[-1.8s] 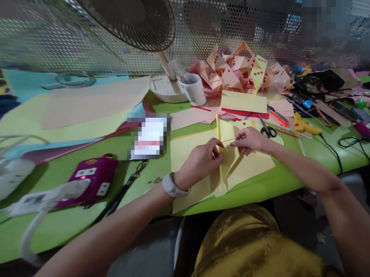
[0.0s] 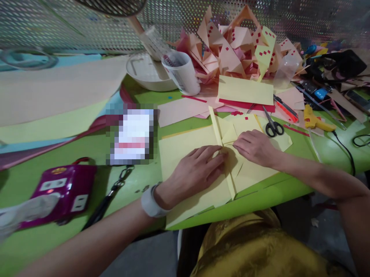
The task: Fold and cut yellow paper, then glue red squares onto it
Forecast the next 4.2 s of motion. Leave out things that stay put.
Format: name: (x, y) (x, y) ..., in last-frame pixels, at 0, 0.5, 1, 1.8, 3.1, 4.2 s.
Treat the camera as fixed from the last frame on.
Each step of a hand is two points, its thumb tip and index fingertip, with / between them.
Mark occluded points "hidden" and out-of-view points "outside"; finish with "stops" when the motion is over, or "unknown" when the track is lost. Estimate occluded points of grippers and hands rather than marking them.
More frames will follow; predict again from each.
left hand: (220, 165)/(226, 159) (216, 163)/(223, 158) (217, 162)/(223, 155) (216, 161)/(223, 155) (217, 161)/(225, 151) (218, 161)/(227, 153)
right hand: (235, 146)/(235, 146) (234, 146)/(235, 146) (232, 149)/(233, 147) (239, 149)/(235, 151) (240, 159)/(235, 152) (244, 151)/(241, 151)

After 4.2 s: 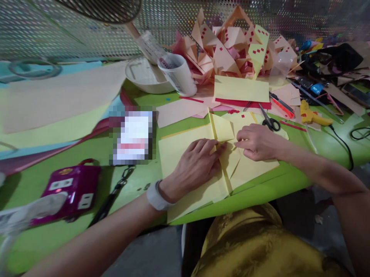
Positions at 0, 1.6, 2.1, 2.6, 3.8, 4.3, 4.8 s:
left hand: (216, 159)/(225, 150) (222, 142)/(217, 118) unknown
right hand: (241, 148)/(239, 148) (240, 158)/(229, 144) (240, 158)/(230, 144) (247, 158)/(231, 144) (237, 147)/(246, 151) unknown

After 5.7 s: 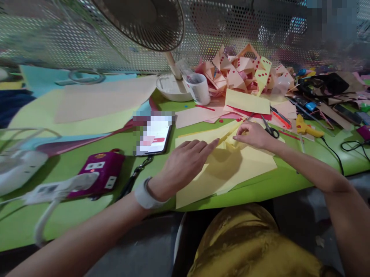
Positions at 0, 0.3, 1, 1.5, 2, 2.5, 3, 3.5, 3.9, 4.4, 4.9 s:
folded yellow paper: (227, 144) (219, 144) (224, 145) (227, 150) (227, 150) (228, 150) (227, 153) (231, 153) (233, 152) stops
left hand: (204, 153)/(219, 142) (188, 157)/(203, 144) (205, 147)/(213, 139) (208, 155)/(217, 151) (211, 155)/(222, 146) (213, 161)/(222, 153) (216, 164)/(224, 154) (226, 158)/(226, 153) (224, 160)/(232, 151) (228, 163)/(231, 156) (233, 169)/(234, 153)
right hand: (233, 137)/(238, 138) (233, 137)/(227, 133) (247, 155)/(234, 152) (244, 152)/(238, 150) (238, 156)/(230, 147) (240, 150)/(236, 147) (240, 151)/(234, 148) (242, 151)/(239, 152) (238, 152)/(239, 152) (238, 147)/(238, 149) (240, 145)/(238, 148)

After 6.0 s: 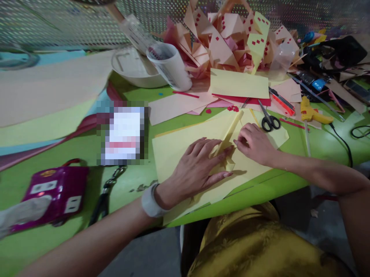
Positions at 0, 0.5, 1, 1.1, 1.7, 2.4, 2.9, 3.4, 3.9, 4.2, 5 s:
left hand: (230, 174)/(232, 150) (230, 173)/(232, 149) (230, 172)/(233, 149) (230, 172)/(233, 150) (232, 170)/(234, 149) (232, 168)/(233, 149) (232, 168)/(233, 149) (233, 168)/(234, 148) (231, 162)/(232, 146) (234, 144)/(226, 117) (232, 144)/(225, 119)
right hand: (236, 141)/(240, 144) (237, 135)/(242, 139) (238, 140)/(243, 141) (238, 140)/(243, 141) (239, 137)/(247, 141) (240, 147)/(248, 148) (238, 149)/(245, 150) (242, 151)/(248, 150) (239, 149)/(248, 148) stops

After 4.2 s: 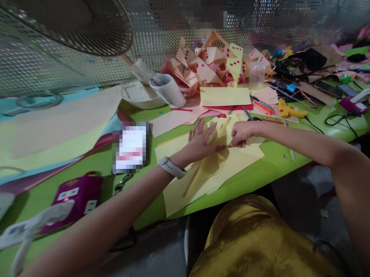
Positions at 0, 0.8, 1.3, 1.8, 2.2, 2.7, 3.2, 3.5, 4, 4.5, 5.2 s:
folded yellow paper: (220, 148) (218, 149) (217, 150) (216, 148) (205, 145) (213, 142) (212, 144) (219, 149) (196, 136) (199, 137) (197, 131)
left hand: (224, 145)/(216, 124) (223, 145)/(215, 126) (217, 148)/(216, 123) (215, 144)/(210, 145) (204, 141)/(197, 144) (213, 143)/(213, 148) (221, 147)/(215, 153) (228, 155)/(219, 163) (204, 128)/(201, 136) (206, 132)/(203, 138) (203, 130)/(198, 141)
right hand: (229, 148)/(236, 146) (229, 148)/(237, 147) (229, 148)/(237, 147) (226, 146)/(238, 146) (210, 134)/(225, 140) (210, 136)/(218, 137) (208, 137)/(215, 137) (207, 137)/(210, 137) (222, 148)/(198, 148) (217, 152)/(206, 157) (216, 158)/(211, 158)

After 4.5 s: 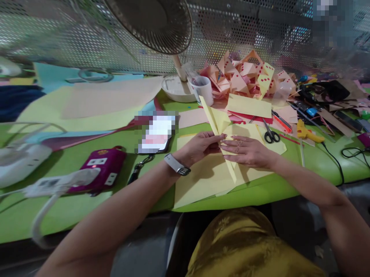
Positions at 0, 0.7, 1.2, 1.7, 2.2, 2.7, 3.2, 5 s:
folded yellow paper: (221, 139) (221, 134) (220, 131) (222, 132) (223, 132) (222, 133) (222, 133) (216, 130)
left hand: (229, 136)/(224, 141) (228, 134)/(219, 143) (228, 133)/(225, 138) (231, 142)/(232, 134) (231, 143)/(233, 131) (232, 143)/(232, 137) (233, 143)/(234, 141) (229, 138)/(226, 129)
right hand: (234, 157)/(222, 159) (231, 163)/(226, 162) (228, 152)/(234, 153) (230, 146)/(235, 149) (230, 148)/(236, 150) (231, 149)/(236, 152) (231, 150)/(236, 152) (232, 138)/(231, 149)

